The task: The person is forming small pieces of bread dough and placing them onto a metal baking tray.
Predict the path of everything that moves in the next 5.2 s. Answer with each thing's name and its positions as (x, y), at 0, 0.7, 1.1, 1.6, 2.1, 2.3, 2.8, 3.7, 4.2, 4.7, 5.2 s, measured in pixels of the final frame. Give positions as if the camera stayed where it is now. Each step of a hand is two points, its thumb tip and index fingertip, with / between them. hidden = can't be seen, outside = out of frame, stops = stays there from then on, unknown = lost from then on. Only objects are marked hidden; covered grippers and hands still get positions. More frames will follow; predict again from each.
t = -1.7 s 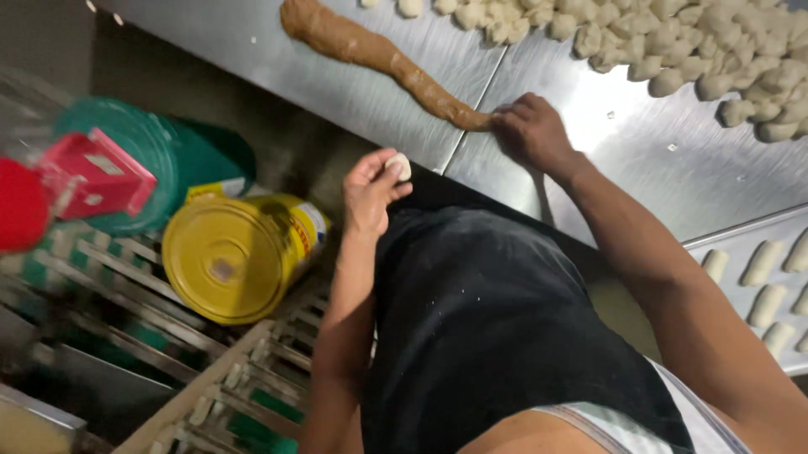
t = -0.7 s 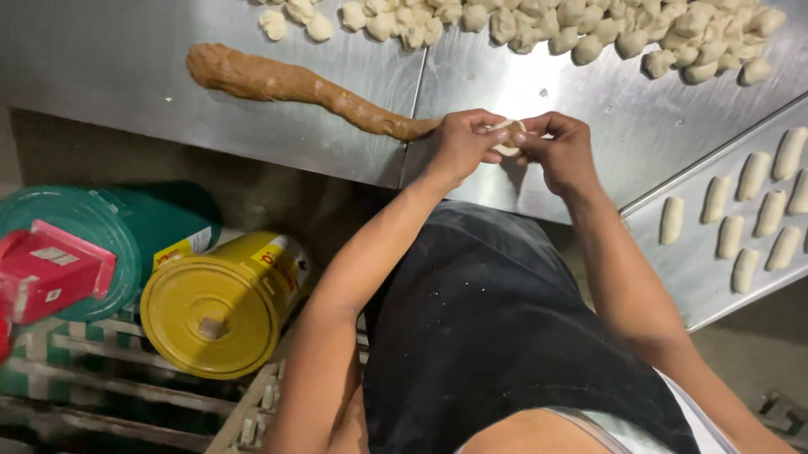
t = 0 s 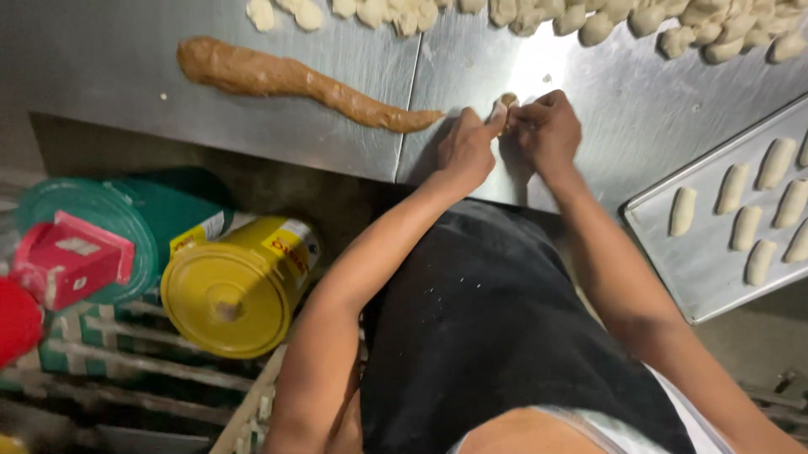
pale dough piece: (504, 113) (505, 114) (506, 114) (510, 115) (509, 122) (502, 133) (575, 159) (735, 215) (751, 243) (722, 248) (694, 254)
pale dough piece: (788, 47) (788, 47) (788, 47) (788, 47) (788, 47) (788, 47) (788, 47) (788, 47) (788, 47) outside (522, 146)
left hand: (489, 138)/(503, 120) (446, 141)/(442, 130) (491, 102)/(499, 90) (506, 122)/(507, 107) (499, 130)/(505, 115) (501, 135)/(503, 119) (417, 148)/(405, 134) (529, 159)/(522, 151) (575, 167)/(567, 160) (508, 171)/(499, 166) (500, 136)/(506, 127)
right hand: (522, 108)/(527, 106) (480, 82)/(498, 32) (528, 90)/(522, 79) (515, 123)/(521, 100) (516, 134)/(515, 117) (518, 140)/(511, 117) (482, 131)/(537, 82) (725, 216)/(711, 196) (726, 252)/(740, 247) (800, 75)/outside (545, 130)/(544, 110)

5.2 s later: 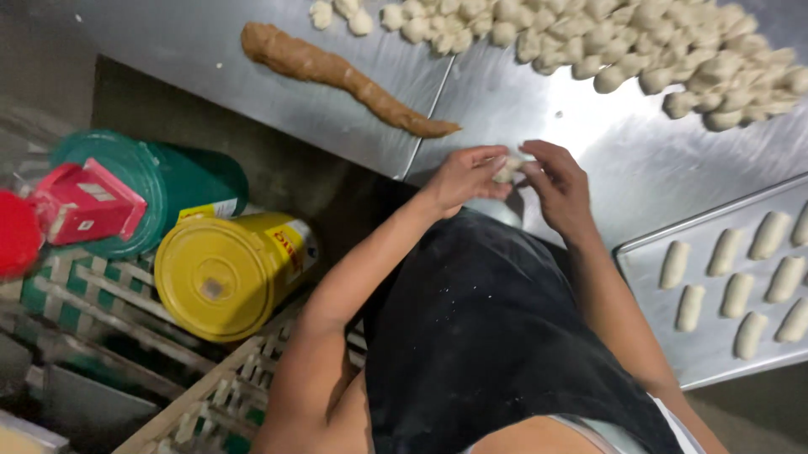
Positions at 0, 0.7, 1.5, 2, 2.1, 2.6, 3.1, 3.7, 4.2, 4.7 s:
pale dough piece: (511, 165) (317, 202) (455, 148) (496, 145) (499, 142) hidden hidden (491, 138) (494, 146) hidden
small lump of brown filling: hidden hidden (491, 156) (501, 152) (503, 144) hidden hidden (494, 154) hidden hidden
left hand: (495, 163)/(501, 157) (336, 202)/(338, 192) (482, 157)/(490, 142) (501, 148)/(486, 144) (500, 150)/(499, 141) (460, 167)/(466, 150) (470, 157)/(473, 152) (494, 147)/(495, 129) (495, 156)/(500, 140) (484, 160)/(485, 140)
right hand: (535, 163)/(536, 145) (428, 145)/(426, 136) (489, 155)/(489, 137) (510, 159)/(514, 151) (509, 151)/(514, 148) (486, 105)/(509, 74) (483, 124)/(504, 93) (505, 147)/(511, 131) (513, 161)/(506, 149) (491, 177)/(497, 148)

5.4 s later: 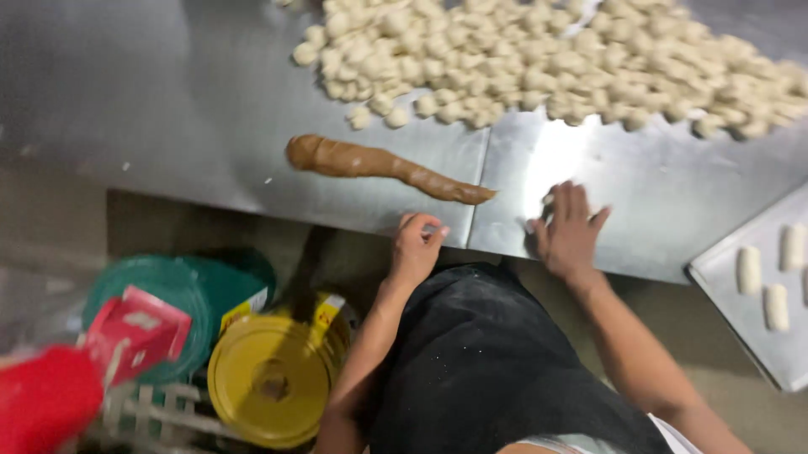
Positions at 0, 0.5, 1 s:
pale dough piece: hidden (607, 265) (733, 350)
left hand: (447, 230)/(438, 225) (527, 247)/(519, 241) (598, 249)/(590, 243)
right hand: (535, 218)/(563, 183) (628, 265)/(612, 251) (745, 358)/(737, 342)

